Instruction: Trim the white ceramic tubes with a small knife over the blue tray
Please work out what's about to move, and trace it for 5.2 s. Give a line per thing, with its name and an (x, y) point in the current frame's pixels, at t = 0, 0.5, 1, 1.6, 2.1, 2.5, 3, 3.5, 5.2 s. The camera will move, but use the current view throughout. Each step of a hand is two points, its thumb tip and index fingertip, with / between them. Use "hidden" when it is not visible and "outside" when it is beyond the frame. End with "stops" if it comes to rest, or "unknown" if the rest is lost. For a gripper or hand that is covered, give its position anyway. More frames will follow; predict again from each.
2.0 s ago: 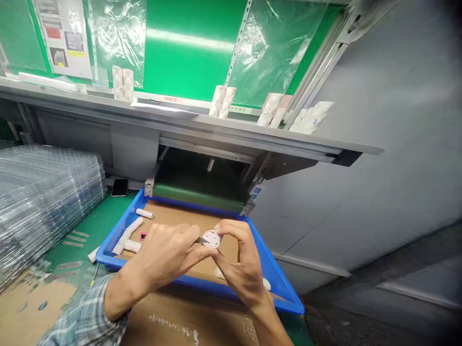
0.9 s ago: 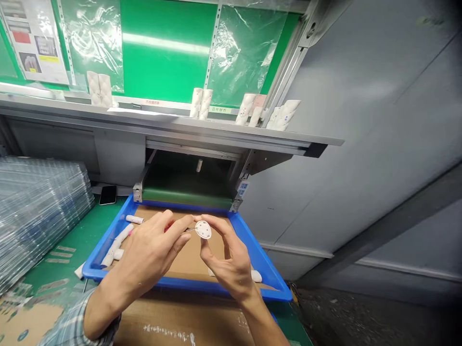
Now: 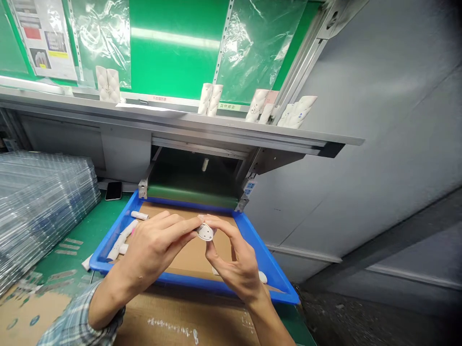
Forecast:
small pink-handled knife: (149, 228) (133, 230) (127, 236) (170, 234) (166, 239) (164, 234) (164, 228) (169, 230) hidden
white ceramic tube: (205, 232) (203, 232) (201, 228) (204, 228) (209, 239) (205, 274) (199, 246) (198, 243) hidden
left hand: (192, 234)/(203, 220) (189, 232)/(199, 223) (191, 229)/(187, 227) (192, 230)/(197, 223) (179, 228)/(163, 250) (175, 223)/(160, 245) (175, 220)/(157, 238) (179, 222)/(168, 239) unknown
right hand: (210, 238)/(205, 223) (209, 239)/(203, 224) (206, 235)/(202, 222) (204, 233)/(205, 223) (207, 246)/(217, 225) (203, 272)/(215, 251) (202, 256)/(186, 275) (202, 254)/(190, 275) unknown

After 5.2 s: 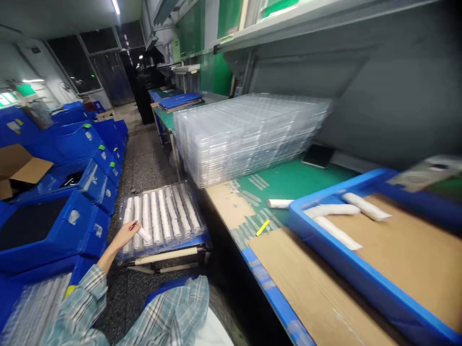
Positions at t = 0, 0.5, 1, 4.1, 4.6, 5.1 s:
small pink-handled knife: (133, 226) (163, 179) (199, 124) (135, 216) (158, 211) (187, 205)
white ceramic tube: (144, 235) hidden hidden hidden (357, 199) (258, 209)
clear plastic tray: (249, 113) (249, 113) (237, 117) (149, 224) (151, 221) (152, 218)
left hand: (153, 220)/(150, 222) (254, 210)/(247, 202) (211, 133)/(203, 133) (163, 212)/(162, 206) unknown

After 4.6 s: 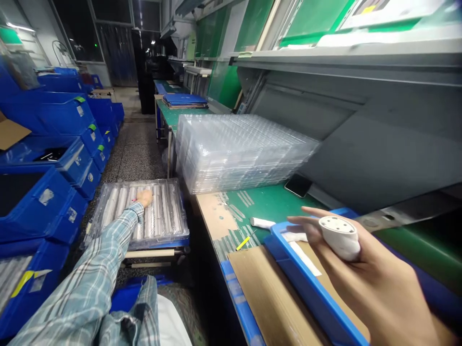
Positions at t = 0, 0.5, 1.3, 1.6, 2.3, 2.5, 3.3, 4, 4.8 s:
small pink-handled knife: (145, 207) (176, 206) hidden hidden hidden outside outside outside outside
white ceramic tube: (341, 236) (248, 226) hidden hidden hidden hidden hidden hidden hidden
right hand: (303, 230)/(301, 216) (240, 230)/(242, 210) unknown

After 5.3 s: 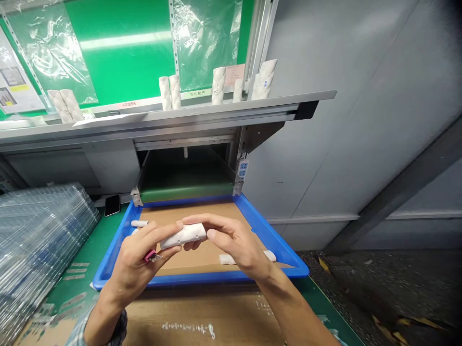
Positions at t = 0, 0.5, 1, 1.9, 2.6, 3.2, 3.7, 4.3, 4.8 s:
small pink-handled knife: (151, 256) (153, 252) (155, 253) (146, 237) (103, 268) (106, 269) (106, 266) (153, 245) (153, 244)
left hand: (176, 245)/(181, 226) (176, 242)/(180, 223) (174, 241)/(180, 224) (156, 235)/(155, 223) (176, 244)/(167, 221) (176, 243)/(170, 226) (176, 245)/(169, 224) (173, 238)/(180, 227) (170, 236)/(177, 226)
right hand: (202, 232)/(182, 224) (193, 240)/(181, 223) (186, 238)/(181, 223) (189, 234)/(184, 220) (185, 240)/(182, 227) stops

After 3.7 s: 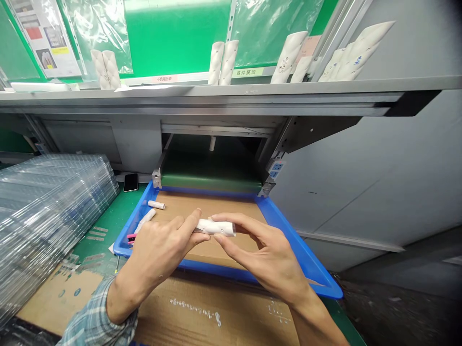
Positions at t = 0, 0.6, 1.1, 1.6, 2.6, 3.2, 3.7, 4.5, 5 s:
small pink-handled knife: (133, 237) (179, 228) (178, 226) (178, 224) (176, 221) (174, 220) (177, 223) (175, 215) (175, 217)
white ceramic tube: (214, 228) (211, 223) (210, 223) (208, 223) (211, 218) (214, 219) (210, 222) (214, 228) (214, 232)
left hand: (207, 234)/(196, 211) (203, 226)/(208, 215) (199, 223)/(205, 214) (195, 225)/(206, 215) (202, 222)/(200, 209) (201, 222)/(201, 210) (201, 222)/(201, 213) (196, 207)/(203, 216) (196, 208)/(203, 220)
right hand: (217, 233)/(213, 221) (217, 234)/(213, 217) (217, 233)/(212, 216) (215, 232)/(210, 215) (219, 228)/(219, 195) (221, 229)/(224, 196) (209, 229)/(206, 215) (213, 232)/(204, 217) (212, 235)/(203, 219)

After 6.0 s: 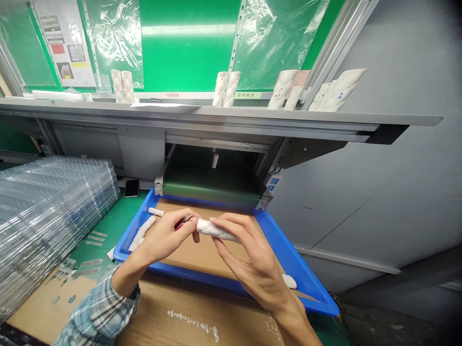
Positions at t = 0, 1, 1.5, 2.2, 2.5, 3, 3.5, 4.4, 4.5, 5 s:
small pink-handled knife: (180, 223) (186, 231) (197, 230) (194, 233) (191, 238) (196, 235) (199, 233) (196, 237) (199, 236) (202, 242)
left hand: (199, 219)/(201, 234) (200, 227)/(194, 235) (212, 238)/(193, 236) (213, 240)/(206, 219) (212, 240)/(211, 225) (217, 246)/(205, 229) (215, 244)/(193, 238) (217, 243)/(209, 228) (217, 244)/(209, 236) (216, 246)/(194, 251)
right hand: (219, 237)/(211, 221) (216, 234)/(210, 219) (214, 238)/(208, 223) (215, 236)/(212, 224) (213, 237)/(209, 222) (208, 244)/(205, 226) (212, 243)/(203, 224) (212, 238)/(215, 227) stops

